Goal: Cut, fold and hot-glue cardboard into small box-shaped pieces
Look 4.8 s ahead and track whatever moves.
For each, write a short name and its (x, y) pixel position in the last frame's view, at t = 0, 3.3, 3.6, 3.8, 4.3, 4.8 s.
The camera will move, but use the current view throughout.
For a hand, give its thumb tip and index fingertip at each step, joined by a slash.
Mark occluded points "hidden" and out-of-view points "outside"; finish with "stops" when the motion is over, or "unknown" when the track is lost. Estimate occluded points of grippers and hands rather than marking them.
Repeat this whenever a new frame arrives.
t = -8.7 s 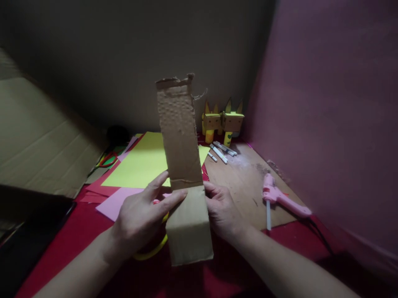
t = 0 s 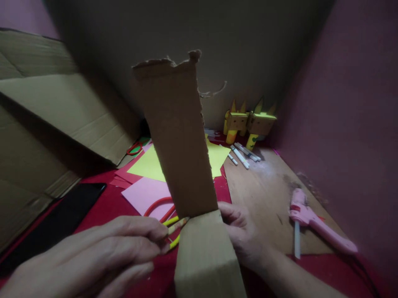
folded brown cardboard strip: (196, 203) (201, 187) (198, 184) (198, 182) (193, 177) (191, 177)
right hand: (203, 225)/(192, 217) (209, 210)/(202, 220) (204, 212)/(202, 213) (202, 215)/(199, 216) (199, 217)/(196, 218) (199, 217)/(197, 222)

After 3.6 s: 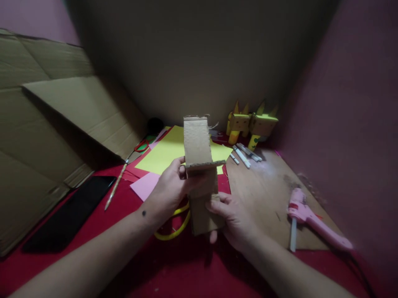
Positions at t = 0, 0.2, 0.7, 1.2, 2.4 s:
folded brown cardboard strip: (201, 178) (201, 176) (197, 172) (196, 171) (201, 183)
left hand: (210, 174)/(200, 158) (208, 173)/(207, 162) (202, 176)/(203, 170) (201, 179)/(200, 172) (209, 200)/(203, 181)
right hand: (206, 204)/(204, 205) (205, 205)/(202, 207) (202, 207)/(198, 209) (201, 208)/(199, 212) (199, 209)/(193, 198)

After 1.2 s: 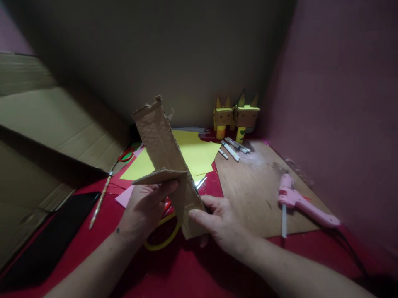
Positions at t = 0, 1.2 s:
folded brown cardboard strip: (177, 175) (183, 187)
left hand: (182, 183)/(181, 176) (192, 204)/(185, 184)
right hand: (187, 212)/(187, 217) (181, 215)/(176, 204)

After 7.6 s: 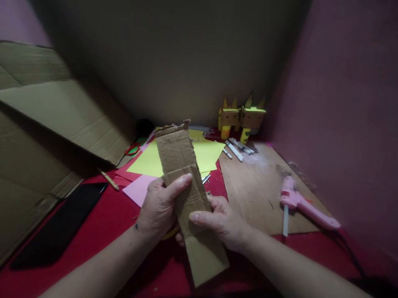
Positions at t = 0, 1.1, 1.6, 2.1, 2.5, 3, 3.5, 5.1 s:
folded brown cardboard strip: (190, 201) (193, 207) (186, 208) (187, 216) (190, 217) (200, 210) (196, 217) (200, 222)
left hand: (193, 175)/(193, 179) (192, 175)/(196, 169) (187, 182)/(194, 169) (192, 188)/(201, 176) (197, 191)/(207, 180) (131, 170)/(128, 172) (193, 203)/(193, 204) unknown
right hand: (190, 218)/(185, 216) (189, 213)/(180, 208) (184, 229)/(179, 227) (182, 228)/(174, 214) (171, 214)/(167, 202) (190, 200)/(184, 213) (185, 219)/(176, 214) (192, 220)/(180, 224)

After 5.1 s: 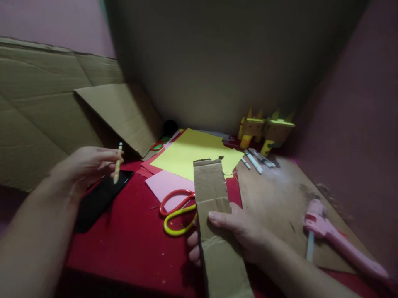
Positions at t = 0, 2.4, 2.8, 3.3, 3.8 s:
folded brown cardboard strip: (216, 223) (222, 224) (218, 223) (223, 218) (220, 216)
yellow patterned pencil: hidden (151, 188) (178, 185) hidden hidden
right hand: (210, 220)/(195, 221) (216, 213)/(198, 215) (216, 220)/(193, 214) (218, 208)/(201, 214) (214, 210)/(200, 219)

